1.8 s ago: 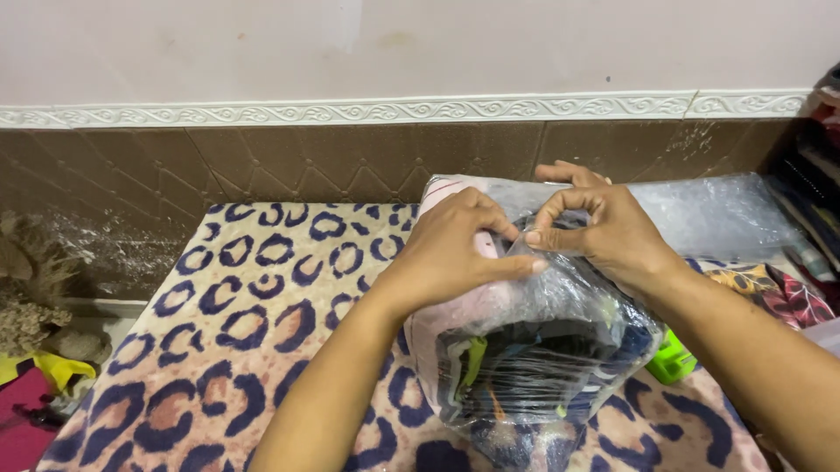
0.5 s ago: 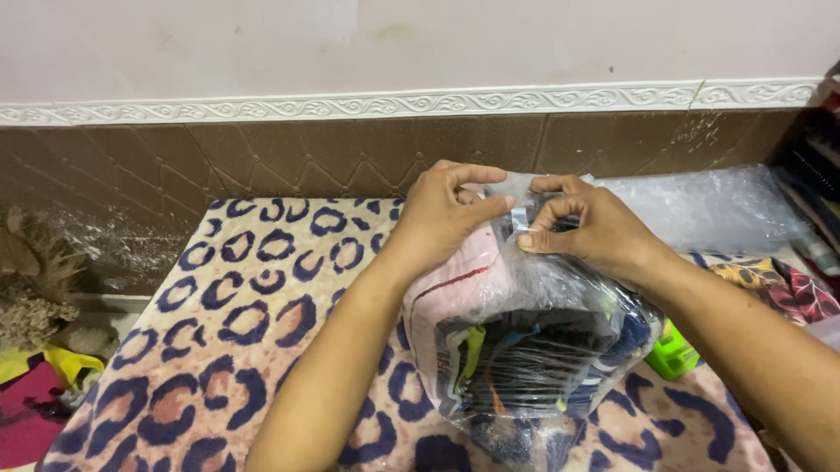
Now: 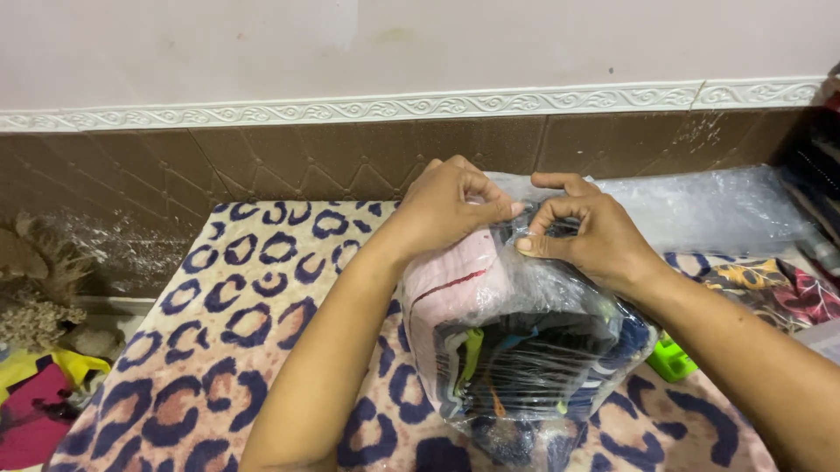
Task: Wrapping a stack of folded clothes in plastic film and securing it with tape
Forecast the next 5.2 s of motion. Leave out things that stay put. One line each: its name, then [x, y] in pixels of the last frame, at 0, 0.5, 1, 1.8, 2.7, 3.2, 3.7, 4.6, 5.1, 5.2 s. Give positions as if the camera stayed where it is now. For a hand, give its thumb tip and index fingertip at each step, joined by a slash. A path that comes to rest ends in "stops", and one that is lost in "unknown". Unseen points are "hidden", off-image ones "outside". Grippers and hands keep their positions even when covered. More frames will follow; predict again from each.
stack of folded clothes in clear plastic: [525, 304] [527, 305] [529, 306] [520, 310] [532, 309] [545, 324] [536, 343] [503, 241] [506, 251] [511, 253]
left hand: [520, 208]/[506, 210] [498, 192]/[492, 185] [507, 196]/[506, 193] [506, 230]/[516, 215] [394, 277]/[401, 261] [448, 439]/[409, 329] [470, 437]/[424, 358] [398, 341]/[410, 342] [359, 274]/[381, 255] [390, 282]/[411, 266]
right hand: [519, 249]/[527, 236] [519, 245]/[535, 208] [518, 213]/[535, 182] [547, 306]/[532, 256] [621, 362]/[623, 337] outside/[635, 422] unknown

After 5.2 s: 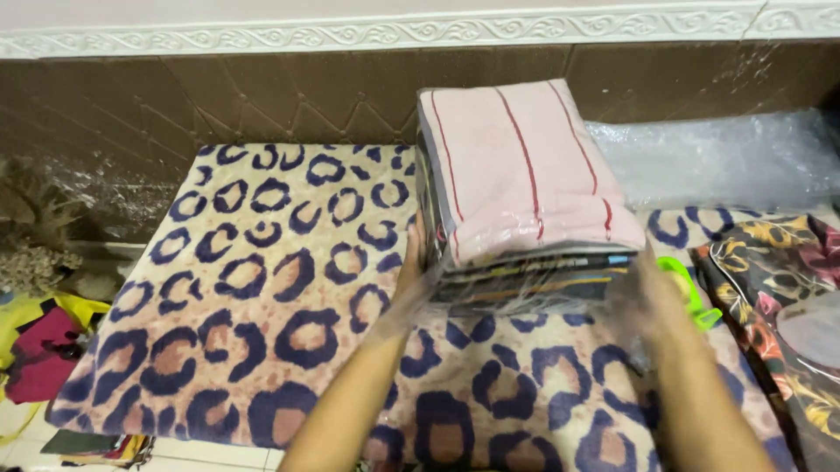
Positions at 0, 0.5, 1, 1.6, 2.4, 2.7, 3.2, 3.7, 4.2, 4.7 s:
stack of folded clothes in clear plastic: [528, 199] [527, 201] [524, 198] [506, 225] [520, 220] [513, 218] [521, 205] [513, 209] [490, 192] [476, 193]
green tape dispenser: [684, 291] [684, 291] [684, 291] [684, 291] [684, 291] [684, 291] [684, 291] [684, 291] [684, 291] [647, 281]
left hand: [398, 228]/[420, 212] [423, 235]/[419, 214] [395, 327]/[396, 330] [374, 236]/[346, 196] [508, 380]/[491, 380] [512, 354]/[497, 354] [530, 300]/[560, 298] [483, 358]/[515, 343] [421, 310]/[414, 277] [461, 297]/[426, 266]
right hand: [645, 251]/[617, 247] [595, 290]/[583, 278] [647, 331]/[640, 320] [518, 446]/[517, 414] [518, 458]/[533, 459] [562, 427]/[573, 440] [546, 311]/[551, 313] [535, 306]/[529, 306] [464, 292]/[459, 290] [626, 312]/[647, 272]

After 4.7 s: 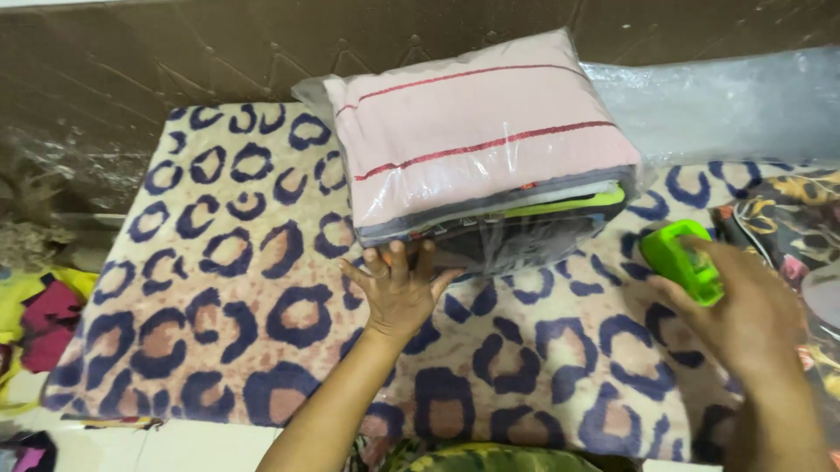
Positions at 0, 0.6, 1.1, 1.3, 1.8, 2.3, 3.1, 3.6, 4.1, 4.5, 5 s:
stack of folded clothes in clear plastic: [483, 160] [474, 163] [474, 170] [472, 173] [482, 171] [482, 171] [482, 171] [482, 171] [468, 175] [459, 178] [447, 184]
green tape dispenser: [684, 260] [644, 271] [643, 271] [643, 271] [643, 271] [642, 271] [646, 267] [656, 276] stops
strip of clear tape: hidden hidden hidden hidden hidden hidden [687, 326] [612, 380] [453, 406] [444, 351] [463, 336]
left hand: [466, 272]/[426, 242] [482, 299]/[463, 253] [485, 318]/[486, 268] [488, 320]/[488, 271] [600, 376]/[608, 319] [649, 318]/[633, 226] [654, 318]/[626, 219] [403, 322]/[464, 328] [471, 335]/[468, 322] [474, 342]/[479, 319] [477, 339]/[482, 320]
right hand: [651, 288]/[677, 243] [623, 308]/[695, 246] [679, 295]/[676, 286] [683, 290]/[680, 295] [676, 283]/[674, 287] [667, 286]/[666, 283] [693, 338]/[698, 338] [633, 390]/[630, 389] [459, 415]/[465, 409] [445, 357]/[462, 370] [451, 341]/[469, 358]

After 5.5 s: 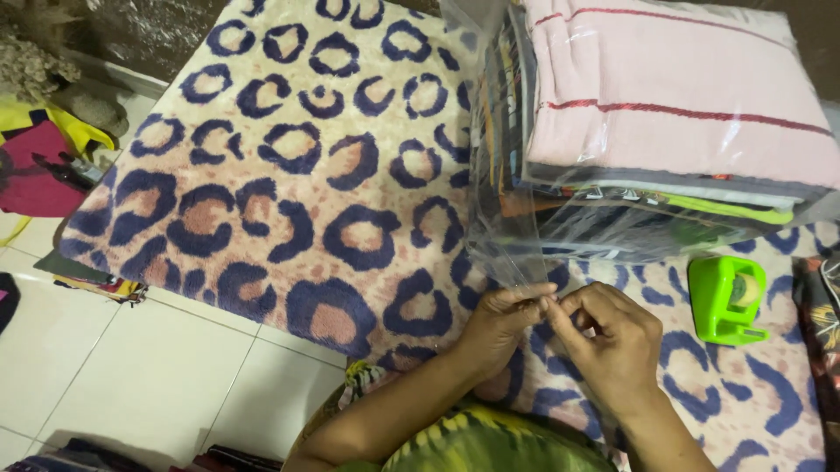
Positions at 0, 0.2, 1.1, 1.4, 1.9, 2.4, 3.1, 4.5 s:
stack of folded clothes in clear plastic: [656, 131] [659, 131] [683, 131] [690, 129] [710, 131] [714, 127] [722, 131] [689, 155]
strip of clear tape: [543, 300] [540, 302] [555, 304] [571, 289] [582, 255] hidden hidden hidden
left hand: [546, 310]/[553, 289] [535, 305]/[547, 288] [538, 291]/[546, 287] [516, 265]/[542, 266] [559, 298]/[576, 272] [550, 261]/[574, 238] [585, 263]/[609, 238] [610, 406]/[609, 338]
right hand: [545, 299]/[563, 323] [545, 299]/[561, 320] [565, 309]/[572, 317] [584, 289]/[587, 295] [595, 256]/[595, 248] [598, 245]/[597, 239] [663, 262]/[655, 256] [741, 259]/[752, 220]

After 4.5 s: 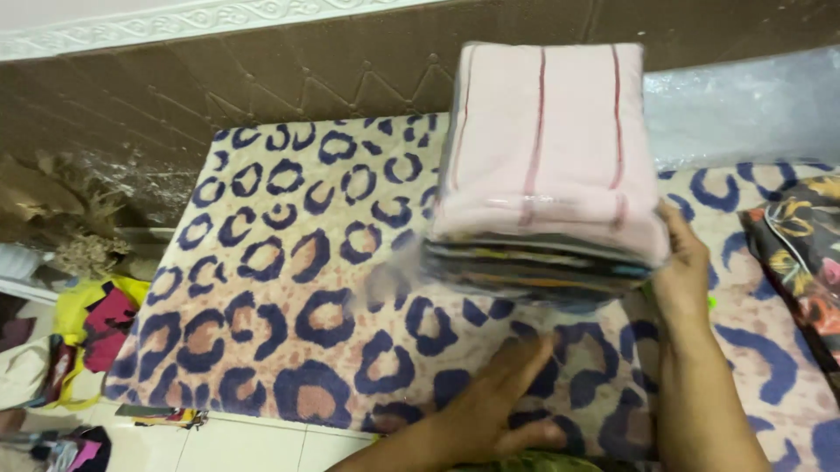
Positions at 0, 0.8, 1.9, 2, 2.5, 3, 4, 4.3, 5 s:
stack of folded clothes in clear plastic: [545, 173] [515, 203] [468, 218] [471, 216] [472, 201] [461, 208] stops
left hand: [541, 416]/[531, 351] [584, 428]/[573, 427] [632, 202]/[645, 212] [656, 149]/[660, 165] [556, 325]/[512, 300] [506, 313]/[512, 305] stops
right hand: [650, 239]/[645, 202] [639, 251]/[639, 212] [548, 360]/[572, 381] [529, 343]/[552, 360] [520, 331]/[523, 321] [708, 298]/[706, 299] [739, 336]/[727, 344] [711, 348]/[717, 350] [708, 340]/[717, 347]

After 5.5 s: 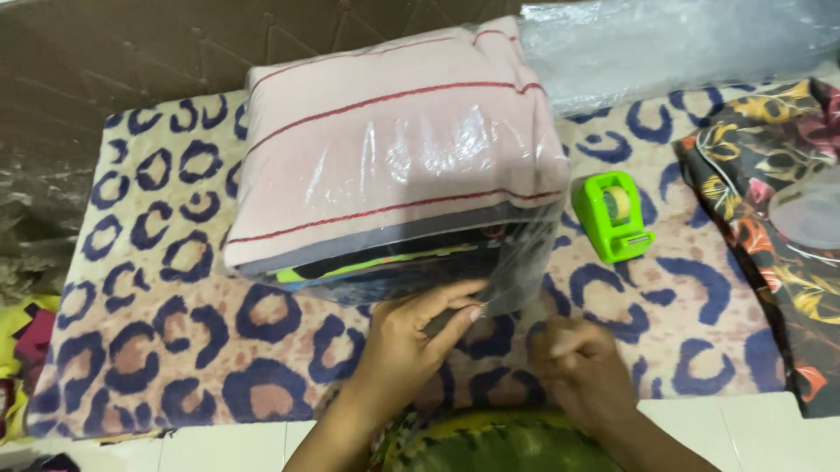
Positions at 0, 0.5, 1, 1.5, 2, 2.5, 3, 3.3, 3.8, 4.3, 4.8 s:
stack of folded clothes in clear plastic: [400, 168] [408, 166] [409, 165] [412, 164] [409, 164] [414, 154] [410, 147] [413, 149] [417, 152] [420, 169] [371, 189]
strip of clear tape: [566, 295] [479, 338] [480, 326] [481, 315] [481, 302] [481, 287] hidden hidden hidden hidden hidden
left hand: [475, 312]/[483, 284] [474, 317]/[487, 289] [475, 317]/[491, 289] [514, 325]/[496, 293] [494, 301]/[464, 310] [455, 285]/[448, 284] [439, 251]/[416, 266] [420, 252]/[383, 254] [433, 243]/[364, 216] [407, 321]/[295, 301] [227, 250]/[230, 213]
right hand: [554, 362]/[560, 356] [494, 349]/[487, 341] [488, 343]/[484, 339] [489, 349]/[487, 361] [477, 353]/[476, 365] [501, 301]/[495, 284] [468, 269]/[458, 255] [463, 264]/[451, 249] [465, 267]/[453, 249] [551, 223]/[538, 182] [498, 307]/[504, 266]

